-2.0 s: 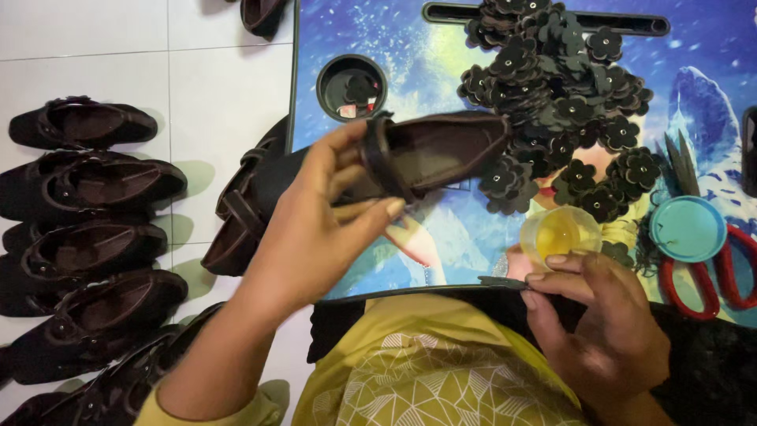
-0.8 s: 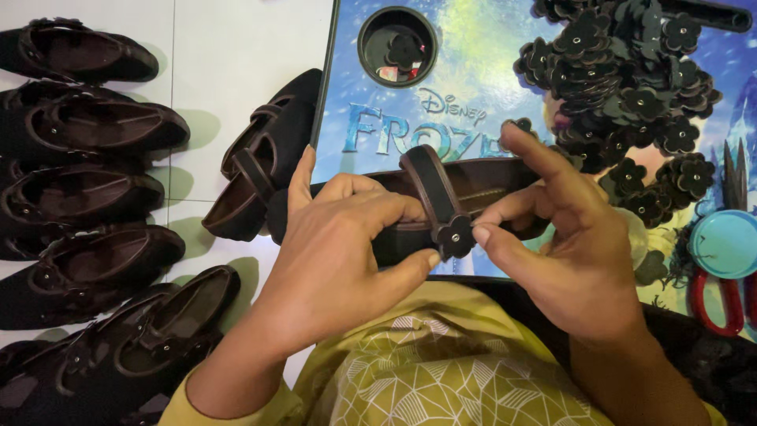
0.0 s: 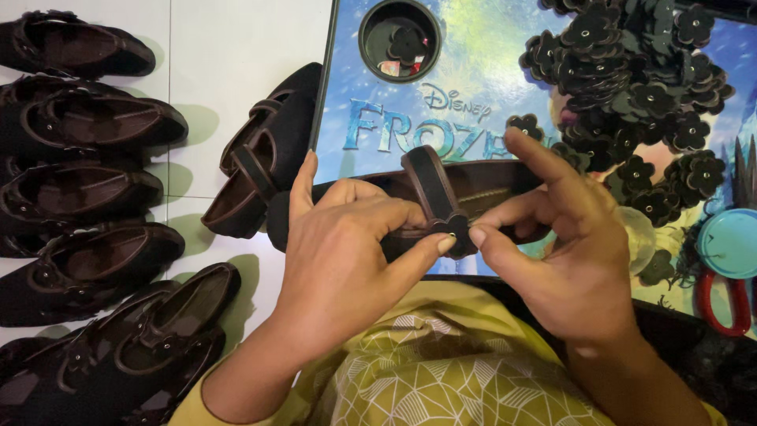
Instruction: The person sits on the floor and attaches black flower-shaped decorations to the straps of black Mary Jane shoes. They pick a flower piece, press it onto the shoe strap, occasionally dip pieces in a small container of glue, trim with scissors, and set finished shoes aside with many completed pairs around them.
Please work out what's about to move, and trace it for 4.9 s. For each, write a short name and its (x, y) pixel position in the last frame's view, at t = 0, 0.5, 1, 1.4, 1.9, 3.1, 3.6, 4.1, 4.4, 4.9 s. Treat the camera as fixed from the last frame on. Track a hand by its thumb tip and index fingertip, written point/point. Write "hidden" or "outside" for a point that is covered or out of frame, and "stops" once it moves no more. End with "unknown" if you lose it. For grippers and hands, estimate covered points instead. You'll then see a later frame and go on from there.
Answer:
black Mary Jane shoe with brown trim: (420, 201) (431, 190) (427, 170) (435, 171) (438, 175) (423, 152) stops
black flower decoration with stud: (455, 235) (457, 234) (452, 213) (457, 206) (444, 222) (459, 196) stops
black flower decoration with stud: hidden hidden hidden hidden hidden (682, 226) (576, 209) (556, 216) (567, 227) (592, 252)
left hand: (444, 248)/(419, 229) (444, 244)/(420, 238) (460, 220)/(426, 218) (458, 210)/(418, 228) (440, 228)/(427, 211) (572, 267)/(562, 210) (560, 215)/(554, 207) (545, 218)/(546, 194) (554, 234)/(555, 201) (565, 257)/(562, 198)
right hand: (481, 237)/(511, 140) (477, 252)/(539, 158) (513, 279)/(575, 193) (551, 296)/(624, 213) (632, 288)/(750, 213) (714, 236)/outside (598, 280)/(636, 242) (613, 295)/(656, 276) (625, 318)/(660, 305) (608, 296)/(609, 265)

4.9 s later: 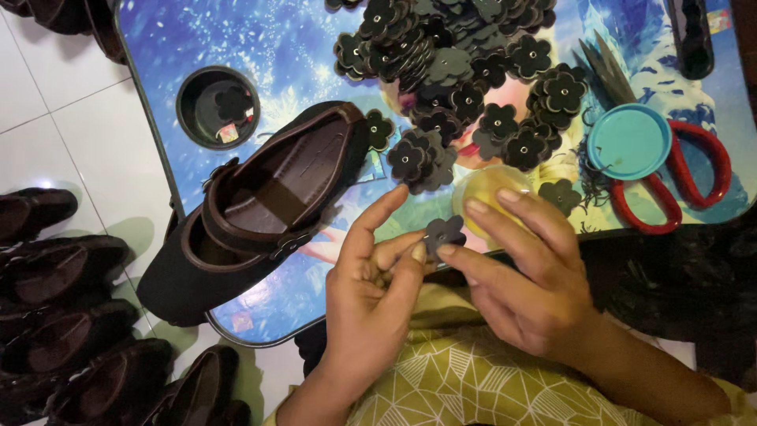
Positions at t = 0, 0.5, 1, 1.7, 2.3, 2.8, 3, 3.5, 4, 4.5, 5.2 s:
black Mary Jane shoe with brown trim: (252, 213) (252, 213) (252, 213) (252, 213) (252, 213) (252, 213) (252, 213) (252, 213) (242, 214) (232, 202) (229, 208)
black flower decoration with stud: (292, 243) (292, 243) (292, 243) (292, 243) (292, 243) (292, 243) (292, 243) (292, 243) (275, 250) (261, 216) (265, 217)
black flower decoration with stud: (444, 237) (444, 247) (428, 238) (438, 239) (442, 254) (440, 258) (430, 263) (390, 304) (263, 272) (172, 222) (169, 216)
left hand: (417, 254)/(400, 196) (420, 256)/(400, 193) (403, 246)/(378, 192) (414, 249)/(389, 191) (417, 262)/(379, 191) (417, 266)/(382, 194) (408, 272)/(373, 197) (373, 298)/(350, 213) (221, 271)/(167, 221) (152, 198)/(109, 131) (199, 205)/(112, 129)
right hand: (476, 272)/(450, 249) (480, 268)/(450, 247) (492, 257)/(499, 227) (480, 281)/(515, 253) (484, 279)/(460, 264) (467, 289)/(442, 266) (472, 278)/(445, 254) (431, 283)/(418, 287) (332, 242)/(255, 171) (233, 174)/(125, 88) (220, 175)/(124, 107)

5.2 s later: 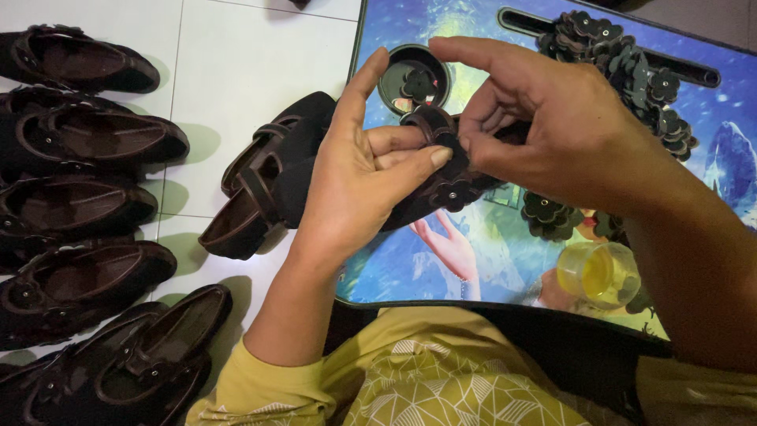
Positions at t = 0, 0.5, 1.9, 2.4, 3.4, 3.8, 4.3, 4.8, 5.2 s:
black flower decoration with stud: (452, 195) (451, 195) (450, 214) (445, 228) stops
black flower decoration with stud: (453, 155) (451, 153) (446, 184) (435, 203) (419, 207) stops
black flower decoration with stud: hidden hidden hidden hidden (646, 160) (646, 188) (660, 203) (651, 200) (644, 185)
left hand: (439, 157)/(377, 57) (433, 155)/(376, 55) (433, 184)/(385, 92) (430, 204)/(408, 140) (362, 216)/(287, 145) (545, 234)/(562, 216) (669, 225)/(679, 179) (658, 225)/(655, 183) (630, 185)/(633, 173)
right hand: (468, 143)/(440, 51) (470, 143)/(446, 51) (474, 178)/(453, 91) (722, 188)/outside (665, 160)/(739, 76) (672, 193)/(718, 107) (679, 205)/(721, 116) (681, 204)/(722, 117) (696, 210)/(756, 126)

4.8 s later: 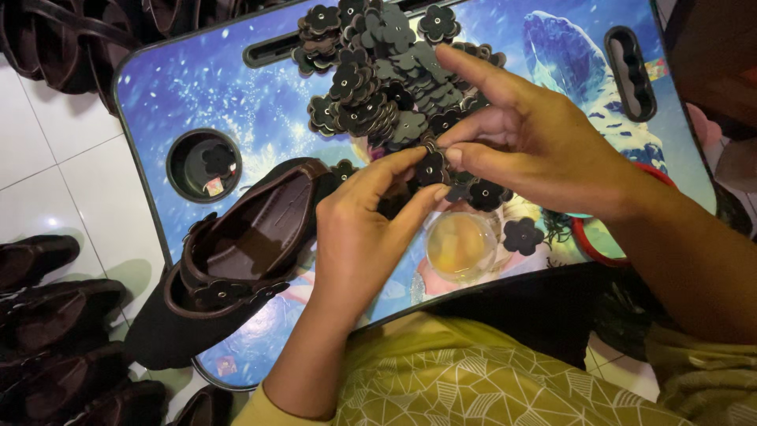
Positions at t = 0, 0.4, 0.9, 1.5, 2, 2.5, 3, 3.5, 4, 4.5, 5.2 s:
black Mary Jane shoe with brown trim: (228, 260) (228, 260) (228, 260) (228, 260) (228, 260) (228, 260) (228, 260) (228, 260) (228, 260) (240, 250) (262, 278)
black flower decoration with stud: (221, 293) (221, 293) (221, 293) (221, 293) (221, 293) (221, 293) (221, 293) (221, 293) (221, 293) (238, 274) hidden
black flower decoration with stud: (429, 168) (422, 153) (396, 233) (393, 269) (412, 275) (436, 298) (437, 306) (421, 308) (381, 347) (268, 288) (264, 318)
left hand: (441, 193)/(419, 153) (400, 166)/(401, 150) (369, 230)/(373, 218) (378, 279)/(363, 236) (392, 288)/(378, 244) (410, 319)/(401, 262) (410, 320)/(393, 256) (393, 319)/(374, 253) (347, 355)/(338, 278) (148, 265)/(131, 242) (227, 331)/(203, 278)
right hand: (457, 157)/(446, 53) (471, 157)/(465, 52) (456, 304)/(458, 251) (459, 320)/(476, 275) (467, 345)/(481, 310) (464, 313)/(439, 294) (462, 322)/(436, 303) (457, 335)/(428, 327) (405, 336)/(398, 331) (305, 283)/(264, 180) (287, 311)/(239, 217)

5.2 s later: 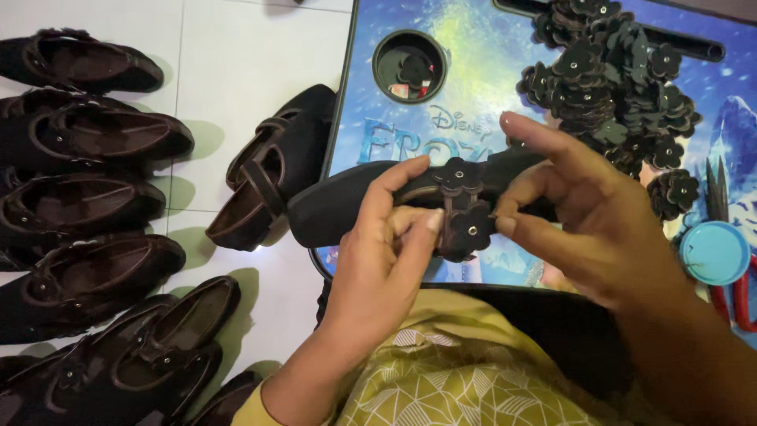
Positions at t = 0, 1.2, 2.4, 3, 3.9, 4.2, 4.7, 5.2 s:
black Mary Jane shoe with brown trim: (426, 199) (432, 212) (432, 208) (434, 183) (435, 173) (432, 152) (417, 191) (425, 193)
black flower decoration with stud: hidden hidden hidden hidden (445, 192) (417, 185) (453, 180) hidden
black flower decoration with stud: (471, 230) (468, 256) (468, 247) (460, 177) (454, 146) (443, 120) hidden hidden
left hand: (432, 224)/(417, 168) (464, 259)/(429, 182) (462, 244)/(432, 176) (457, 170)/(430, 118) (450, 133)/(428, 89) (439, 122)/(412, 41) (452, 134)/(438, 51) (413, 178)/(406, 108)
right hand: (507, 232)/(508, 129) (494, 266)/(518, 183) (489, 259)/(512, 168) (439, 234)/(500, 109) (434, 216)/(467, 100) (503, 233)/(522, 160) (462, 261)/(621, 155) (450, 180)/(491, 145)

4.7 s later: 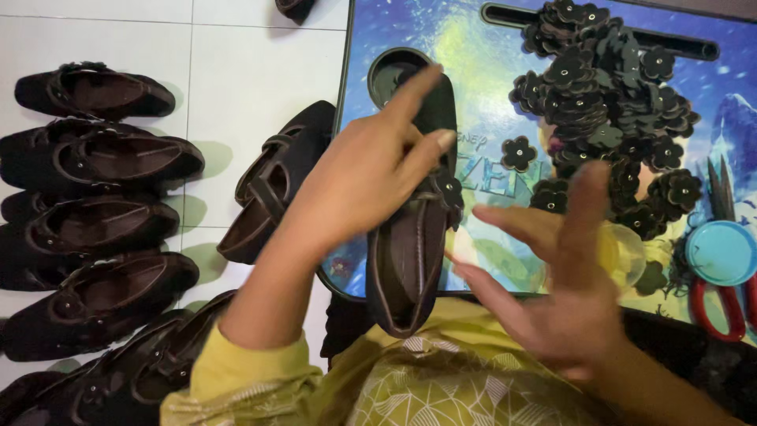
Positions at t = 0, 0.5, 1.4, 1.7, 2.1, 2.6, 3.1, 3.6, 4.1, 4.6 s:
black Mary Jane shoe with brown trim: (414, 201) (420, 202) (439, 182) (446, 170) (415, 204) (102, 144) (124, 63) (100, 85) (109, 91) (109, 91)
black flower decoration with stud: hidden hidden hidden (424, 176) (381, 234) (59, 167) (104, 61) hidden hidden hidden
black Mary Jane shoe with brown trim: (270, 204) (270, 204) (270, 204) (270, 204) (270, 204) (270, 204) (270, 204) (270, 204) (270, 204) (250, 166)
left hand: (445, 145)/(428, 66) (408, 189)/(396, 124) (391, 209)/(327, 145) (345, 206)/(290, 158) (282, 195)/(306, 173) outside outside (22, 40)/outside (115, 58)/(57, 55) (246, 210)/(227, 201)
right hand: (461, 269)/(606, 160) (446, 189)/(479, 155) (438, 211)/(542, 133) (462, 200)/(501, 135) (421, 211)/(421, 160) (367, 226)/(405, 137) (375, 223)/(419, 142) (385, 219)/(429, 143) (380, 230)/(428, 146) (380, 272)/(389, 210)

